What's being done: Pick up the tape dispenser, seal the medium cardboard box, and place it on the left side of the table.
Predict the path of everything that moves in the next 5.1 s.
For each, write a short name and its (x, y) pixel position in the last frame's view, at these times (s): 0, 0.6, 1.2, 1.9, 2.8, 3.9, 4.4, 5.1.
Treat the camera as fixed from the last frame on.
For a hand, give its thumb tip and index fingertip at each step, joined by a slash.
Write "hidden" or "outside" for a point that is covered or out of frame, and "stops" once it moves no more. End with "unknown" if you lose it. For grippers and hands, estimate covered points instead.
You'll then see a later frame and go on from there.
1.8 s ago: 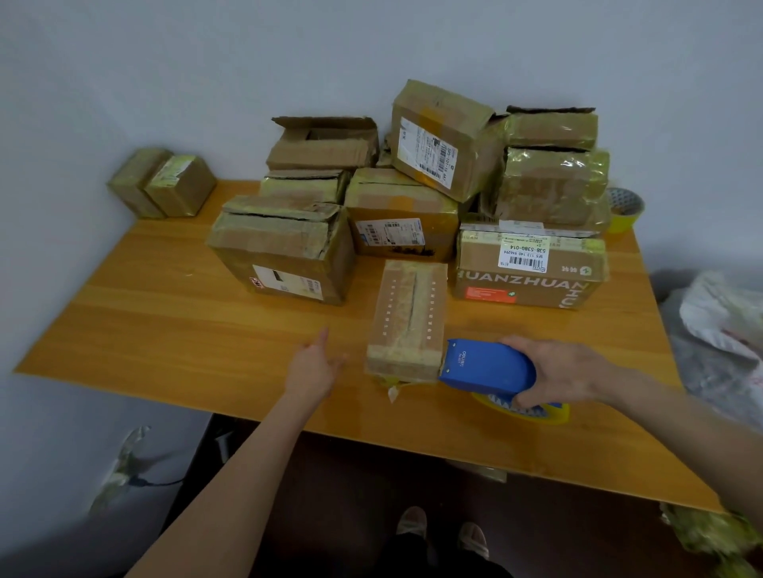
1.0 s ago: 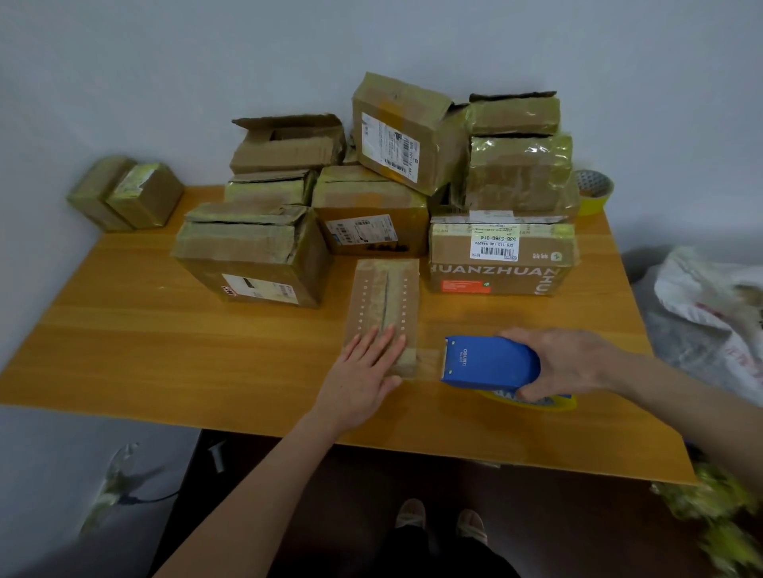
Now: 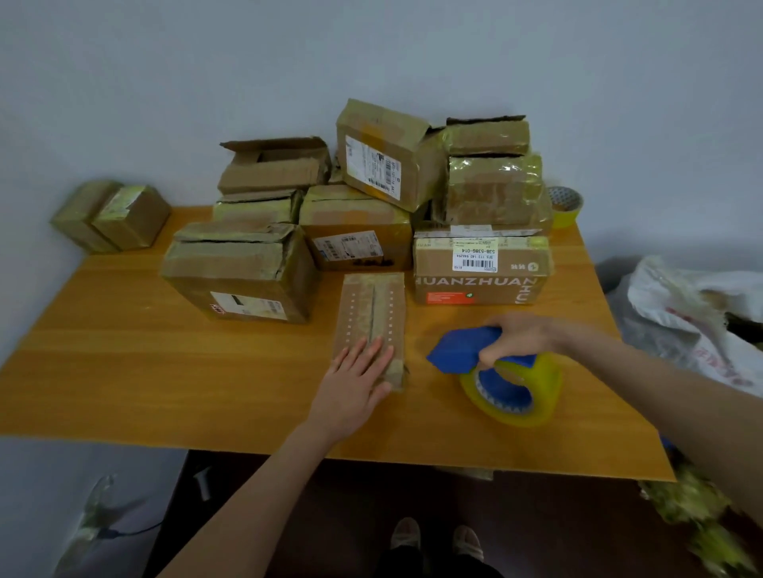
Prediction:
blue tape dispenser with yellow roll: (501, 372) (490, 345) (499, 344) stops
medium cardboard box with white dots: (371, 328) (372, 332) (370, 329) (374, 326) (374, 324) (378, 324) (340, 238) (105, 161)
left hand: (389, 381)/(390, 342) (333, 347)/(321, 327) (343, 357)/(337, 341) (346, 374)/(338, 358) (373, 368)/(334, 325) (351, 337)/(329, 333) (311, 278)/(296, 259) (52, 197)/(52, 190)
right hand: (478, 368)/(481, 354) (491, 312)/(497, 326) (382, 359)/(407, 331) (401, 366)/(403, 341) (375, 364)/(398, 321) (383, 341)/(410, 321) (343, 287)/(367, 255) (104, 196)/(132, 165)

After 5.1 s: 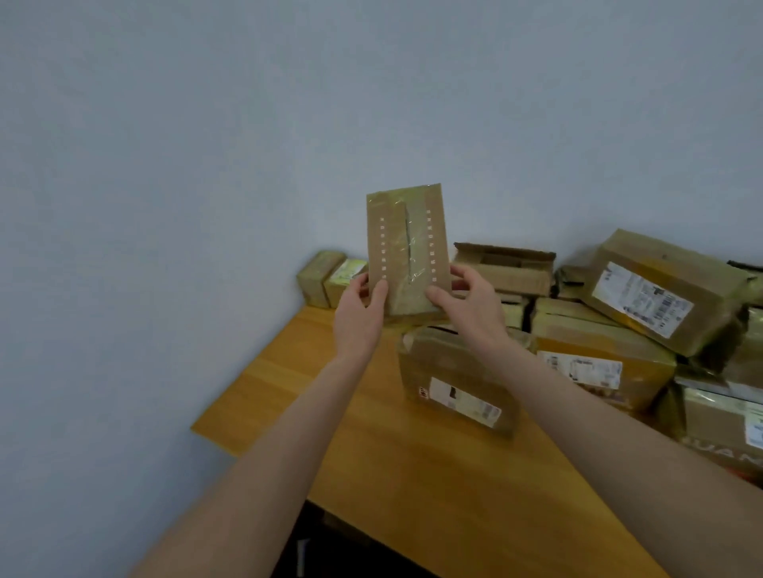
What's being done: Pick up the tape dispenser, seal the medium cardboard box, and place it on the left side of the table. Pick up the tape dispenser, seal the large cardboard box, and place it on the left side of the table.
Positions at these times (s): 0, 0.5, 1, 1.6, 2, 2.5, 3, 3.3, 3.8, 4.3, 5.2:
medium cardboard box with white dots: (408, 253) (307, 314) (285, 315) stops
large cardboard box with narrow white label: (463, 379) (463, 379) (463, 379) (463, 379) (463, 379) (463, 363) (584, 457) (665, 509) stops
left hand: (383, 278)/(374, 270) (275, 310)/(275, 308) (279, 314)/(280, 307) (407, 290)/(410, 272) (507, 346)/(500, 323) (430, 341)/(397, 335) (515, 398)/(482, 405) (597, 451)/(545, 409) (634, 497)/(590, 429) (643, 538)/(626, 444) (614, 527)/(607, 442)
right hand: (423, 286)/(442, 263) (287, 330)/(310, 322) (289, 325)/(309, 315) (412, 298)/(423, 278) (554, 378)/(571, 360) (500, 376)/(520, 362) (638, 441)/(669, 453) (743, 517)/outside (717, 527)/(733, 463) outside outside

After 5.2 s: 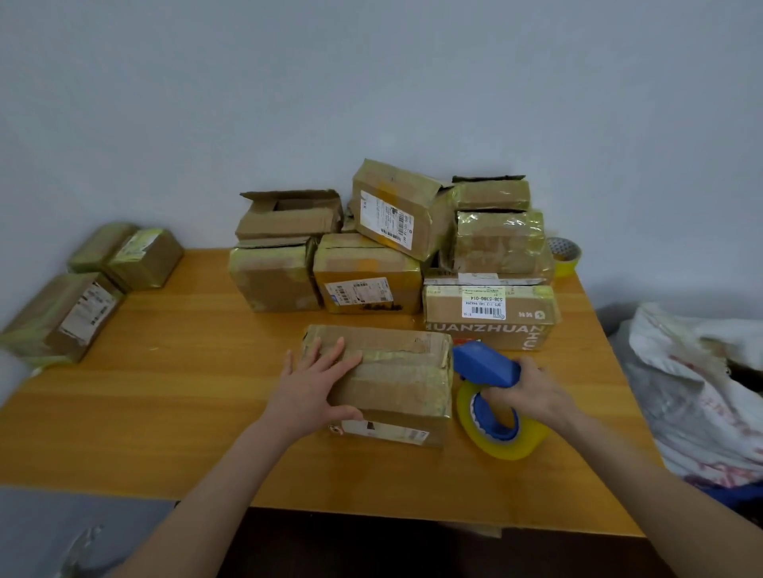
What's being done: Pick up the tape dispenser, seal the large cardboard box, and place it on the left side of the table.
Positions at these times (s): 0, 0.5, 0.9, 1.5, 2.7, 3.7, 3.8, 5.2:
blue tape dispenser with yellow roll: (496, 398) (484, 312) (402, 336) (403, 338) (390, 332) (388, 341) (389, 339) (490, 361)
large cardboard box with narrow white label: (378, 384) (376, 388) (364, 403) (364, 403) (364, 403) (370, 400) (374, 399) (376, 385)
left hand: (362, 413)/(359, 348) (357, 412)/(359, 353) (329, 367)/(323, 339) (321, 318)/(333, 326) (297, 326)/(299, 332) (304, 361)/(294, 329) (341, 391)/(328, 343) (353, 377)/(346, 337)
right hand: (483, 396)/(505, 374) (472, 325)/(478, 282) (387, 352)/(383, 312) (387, 354)/(383, 314) (362, 345)/(354, 296) (343, 350)/(342, 300) (343, 350)/(348, 301) (482, 377)/(463, 332)

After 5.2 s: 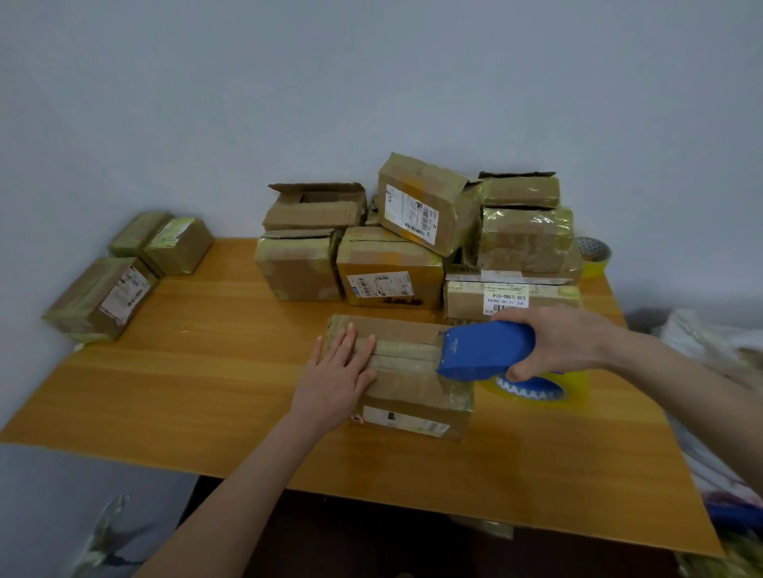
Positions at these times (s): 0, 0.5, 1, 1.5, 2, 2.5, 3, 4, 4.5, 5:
blue tape dispenser with yellow roll: (510, 360) (516, 367) (545, 394) (529, 402) (521, 405) (521, 398) (514, 404) (502, 397) (503, 391) (503, 391)
large cardboard box with narrow white label: (396, 377) (394, 376) (401, 370) (386, 362) (385, 358) (385, 360) (384, 365) (376, 352) (375, 350) (370, 353)
left hand: (373, 368)/(367, 329) (441, 415)/(430, 347) (479, 420)/(457, 348) (439, 406)/(438, 342) (440, 409)/(441, 345) (442, 408)/(441, 347) (465, 375)/(436, 336) (388, 351)/(353, 310) (361, 320)/(323, 290) (339, 325)/(310, 328)
right hand: (502, 374)/(484, 329) (512, 385)/(493, 338) (548, 414)/(524, 360) (534, 423)/(518, 365) (524, 424)/(506, 373) (493, 395)/(491, 370) (510, 382)/(514, 382) (503, 362)/(505, 367) (391, 362)/(425, 344) (406, 337)/(440, 315)

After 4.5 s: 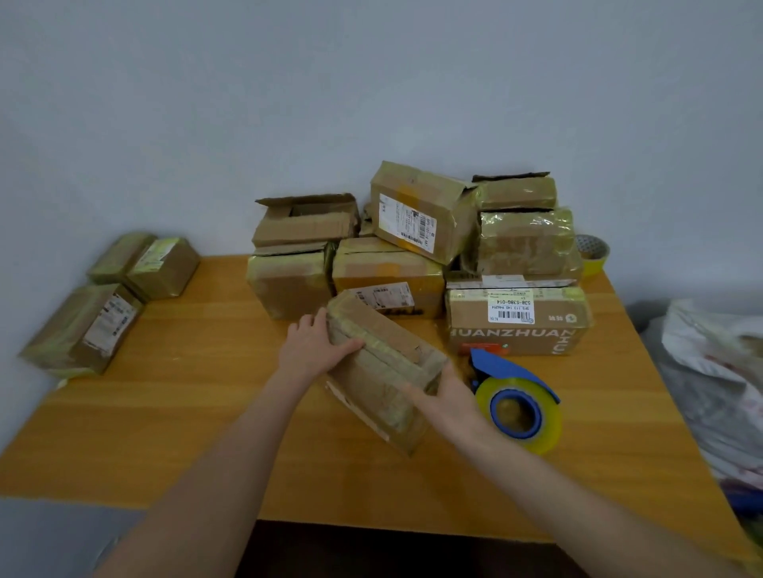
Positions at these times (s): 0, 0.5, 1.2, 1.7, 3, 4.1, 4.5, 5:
blue tape dispenser with yellow roll: (516, 403) (516, 403) (516, 403) (513, 405) (513, 358) (498, 421) (501, 413) (486, 419)
left hand: (363, 337)/(320, 308) (340, 343)/(309, 349) (372, 351)/(348, 327) (413, 403)/(393, 351) (401, 335)/(376, 316) (306, 393)/(312, 411) (317, 394)/(323, 408) (334, 407)/(334, 406)
right hand: (400, 382)/(432, 359) (412, 352)/(445, 326) (403, 384)/(423, 367) (512, 403)/(536, 379) (526, 383)/(513, 337) (508, 443)/(475, 383) (517, 434)/(481, 376) (508, 446)/(471, 392)

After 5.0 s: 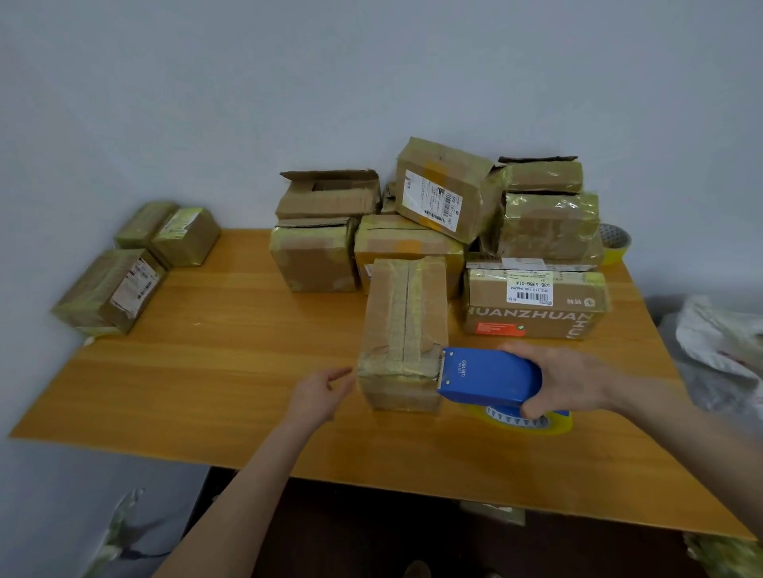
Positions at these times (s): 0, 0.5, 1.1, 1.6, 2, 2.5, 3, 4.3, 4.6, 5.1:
blue tape dispenser with yellow roll: (504, 387) (509, 387) (552, 394) (521, 393) (535, 376) stops
left hand: (354, 373)/(353, 373) (429, 395)/(430, 350) (429, 397)/(433, 354) (429, 392)/(432, 351) (413, 348)/(411, 329) (371, 335)/(362, 314) (403, 380)/(390, 339) (390, 381)/(358, 361) (394, 372)/(359, 357) (354, 374)/(358, 366)
right hand: (524, 415)/(490, 364) (510, 413)/(482, 341) (567, 422)/(524, 352) (513, 405)/(477, 354) (523, 362)/(521, 332) (534, 348)/(540, 344) (408, 390)/(417, 345) (422, 380)/(452, 343) (411, 370)/(438, 328) (426, 370)/(436, 320)

